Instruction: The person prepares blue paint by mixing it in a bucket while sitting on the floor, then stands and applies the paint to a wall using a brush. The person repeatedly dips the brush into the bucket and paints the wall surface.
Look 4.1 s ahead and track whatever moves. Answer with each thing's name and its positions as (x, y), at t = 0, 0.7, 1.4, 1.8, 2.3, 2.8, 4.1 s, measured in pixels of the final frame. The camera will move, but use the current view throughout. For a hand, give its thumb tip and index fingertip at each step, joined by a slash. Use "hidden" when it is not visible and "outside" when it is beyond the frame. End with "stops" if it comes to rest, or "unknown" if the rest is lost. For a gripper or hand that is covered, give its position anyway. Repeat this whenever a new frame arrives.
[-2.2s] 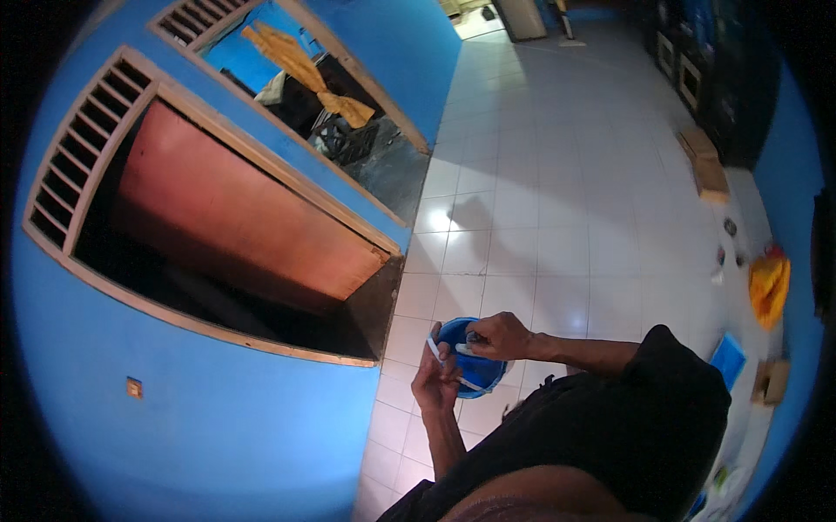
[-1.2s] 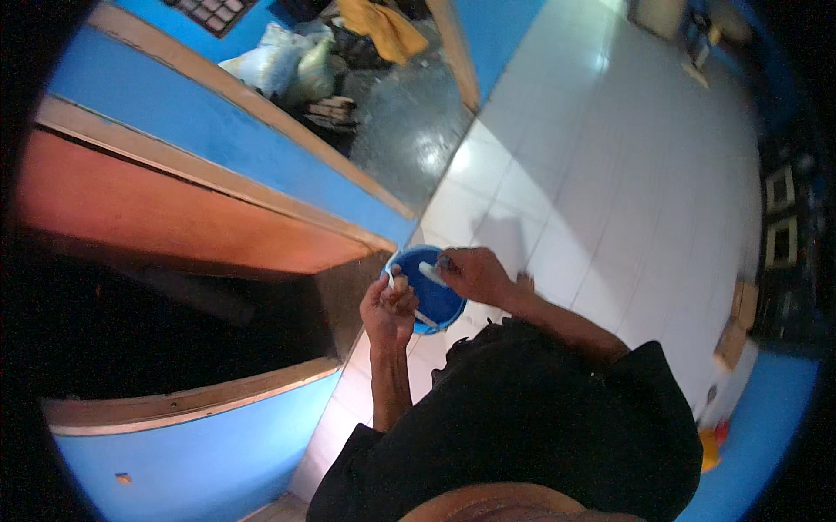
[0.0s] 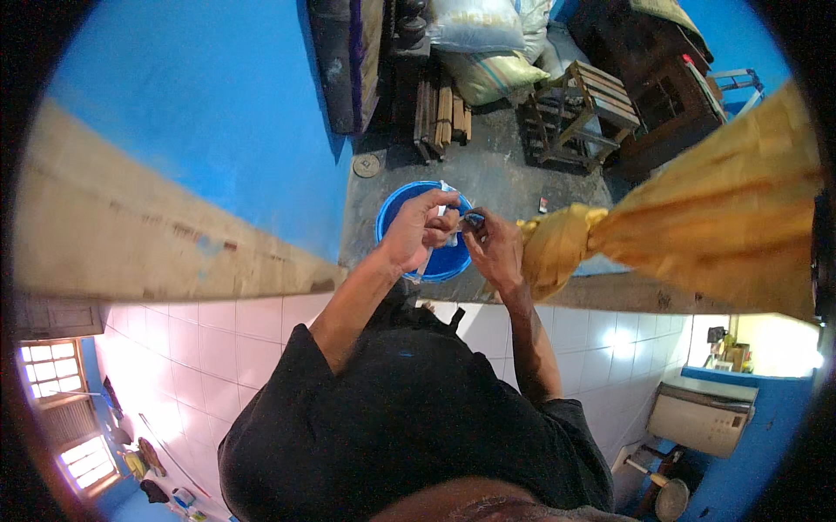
blue paint bucket with white handle: (428, 238) (505, 116) (594, 117) (624, 130) (656, 141) (675, 146) (699, 160)
paint brush: (468, 222) (527, 156) (594, 155) (626, 166) (656, 168) (669, 174) (685, 176)
left hand: (447, 188)/(456, 202) (525, 107)/(525, 119) (612, 112)/(608, 121) (644, 134)/(642, 142) (670, 140)/(667, 143) (687, 146)/(686, 154) (704, 153)/(706, 166)
right hand: (469, 223)/(471, 216) (526, 153)/(531, 156) (603, 156)/(600, 163) (629, 166)/(627, 170) (659, 170)/(658, 175) (671, 174)/(670, 178) (686, 178)/(689, 180)

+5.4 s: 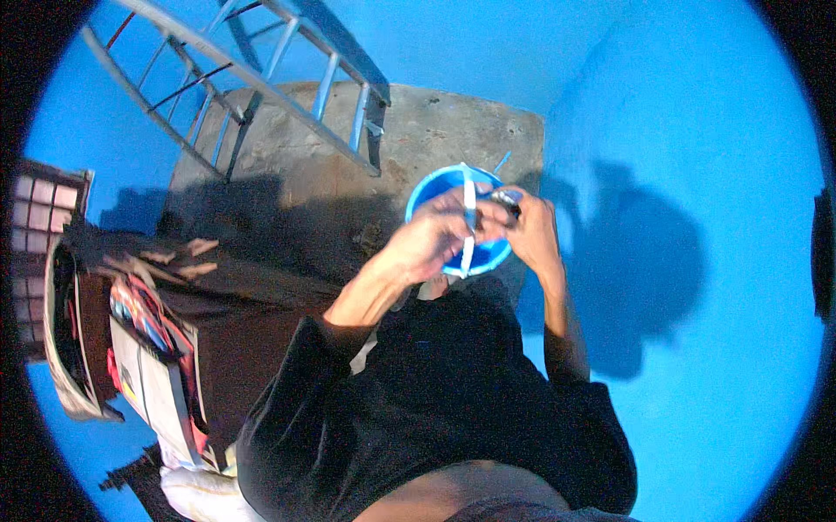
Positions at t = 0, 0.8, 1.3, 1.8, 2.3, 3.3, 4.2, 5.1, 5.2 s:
blue paint bucket with white handle: (461, 219) (468, 53) (463, 71) (454, 74) (513, 59) (525, 68) (544, 63) stops
paint brush: (498, 205) (472, 53) (477, 86) (482, 73) (513, 78) (532, 82) (557, 89) (571, 87) (569, 91)
left hand: (469, 235)/(493, 192) (445, 28)/(463, 25) (451, 47)/(474, 50) (468, 48)/(479, 54) (511, 24)/(523, 40) (544, 44)/(547, 67) (547, 42)/(555, 62) (581, 43)/(588, 65) (583, 45)/(588, 66)
right hand: (499, 212)/(498, 200) (478, 56)/(479, 52) (469, 93)/(473, 98) (473, 74)/(482, 78) (513, 73)/(513, 85) (533, 79)/(534, 86) (544, 91)/(557, 93) (570, 85)/(576, 93) (566, 90)/(573, 96)

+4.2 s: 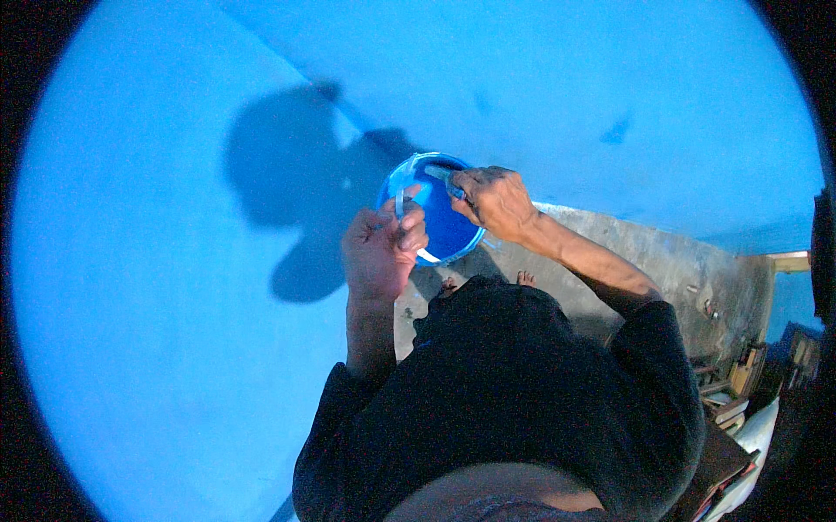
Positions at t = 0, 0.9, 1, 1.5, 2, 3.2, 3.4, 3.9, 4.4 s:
blue paint bucket with white handle: (436, 213) (453, 209) (453, 209) (435, 201) (438, 207) (422, 187) (435, 191) (437, 192) (412, 187)
paint brush: (447, 183) (453, 160) (455, 162) (449, 151) (445, 175) (425, 184) (434, 181) (441, 157) (479, 140)
left hand: (384, 211)/(419, 191) (404, 140)/(443, 129) (400, 137)/(447, 128) (388, 132)/(425, 119) (385, 121)/(422, 118) (375, 126)/(423, 126) (386, 131)/(430, 133) (378, 120)/(424, 125) (421, 108)/(448, 106)
right hand: (457, 204)/(456, 182) (453, 162)/(464, 151) (454, 167)/(463, 156) (453, 168)/(455, 148) (449, 171)/(454, 170) (426, 187)/(439, 184) (433, 186)/(446, 179) (440, 170)/(453, 162) (460, 154)/(468, 138)

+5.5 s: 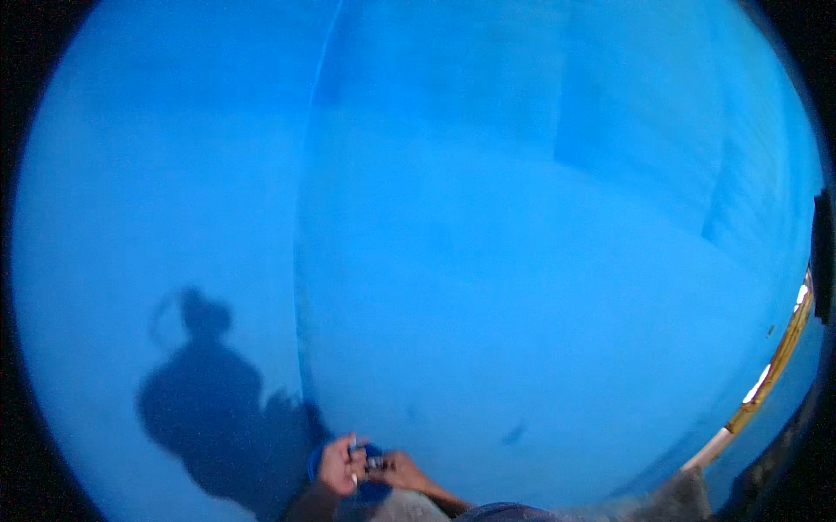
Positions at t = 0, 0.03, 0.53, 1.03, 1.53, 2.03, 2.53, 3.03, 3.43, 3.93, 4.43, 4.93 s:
blue paint bucket with white handle: (353, 472) (355, 476) (351, 444) (356, 465) (357, 462) (354, 461) (358, 470) (353, 466) (354, 471) (346, 462) (348, 464) (342, 459)
paint brush: (374, 463) (376, 462) (362, 432) (355, 454) (360, 449) (371, 438) (362, 459) (369, 450) (357, 455) (365, 451) (365, 454) (354, 462)
left hand: (352, 435)/(369, 441) (350, 435)/(367, 441) (330, 410)/(355, 415) (336, 420)/(359, 427) (335, 416)/(359, 423) (333, 410)/(361, 422) (349, 417)/(374, 431) (338, 417)/(362, 433) (338, 415)/(361, 429) (330, 422)/(358, 435) stops
right hand: (370, 475)/(376, 468) (370, 473)/(377, 470) (361, 442)/(368, 432) (363, 461)/(368, 454) (362, 457)/(371, 452) (378, 444)/(383, 438) (362, 467)/(369, 461) (368, 460)/(373, 449) (362, 454)/(370, 456) (363, 463)/(369, 448) (368, 457)/(372, 458) (357, 469)/(359, 461)

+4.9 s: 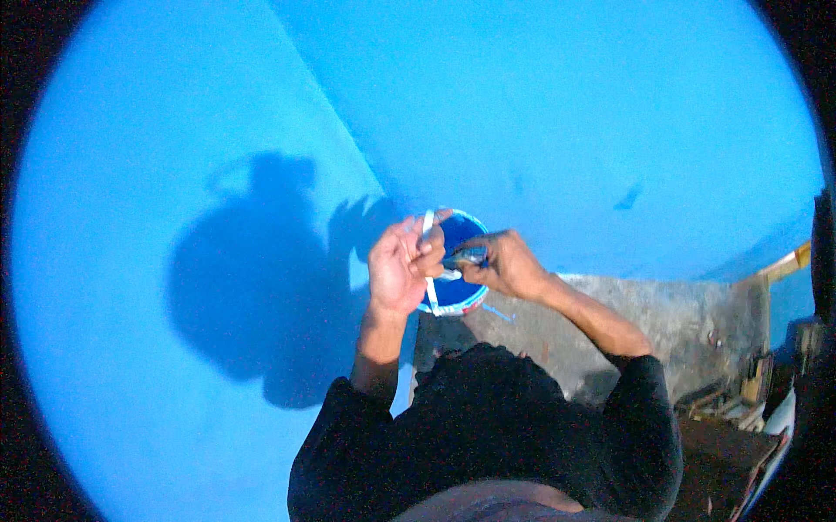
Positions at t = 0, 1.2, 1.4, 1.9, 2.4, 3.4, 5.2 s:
blue paint bucket with white handle: (447, 265) (451, 265) (452, 271) (451, 268) (445, 271) (426, 267) (393, 271)
paint brush: (462, 261) (466, 249) (465, 246) (460, 239) (449, 251) hidden hidden
left hand: (409, 215)/(450, 214) (403, 213)/(448, 214) (405, 212)/(448, 212) (404, 214)/(447, 215) (400, 220)/(437, 218) (409, 231)/(434, 219) (372, 231)/(416, 219)
right hand: (468, 270)/(468, 256) (465, 257)/(464, 236) (466, 253)/(466, 242) (460, 248)/(460, 237) (454, 253)/(453, 246) unknown

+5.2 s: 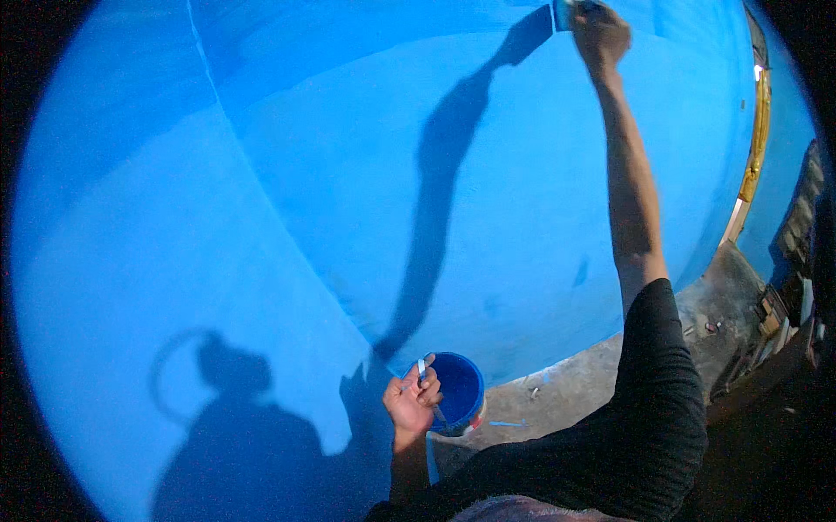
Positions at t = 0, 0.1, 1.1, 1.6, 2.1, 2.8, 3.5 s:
blue paint bucket with white handle: (448, 393) (469, 384) (483, 371) (485, 375) (485, 377) (486, 370) (490, 372)
paint brush: (570, 13) outside (613, 6) (628, 17) (560, 16) (643, 29) (685, 45)
right hand: outside outside (600, 4)/(602, 7) (632, 15)/(628, 22) (584, 11)/(582, 17) (644, 34)/(647, 35) (684, 36)/(689, 41)

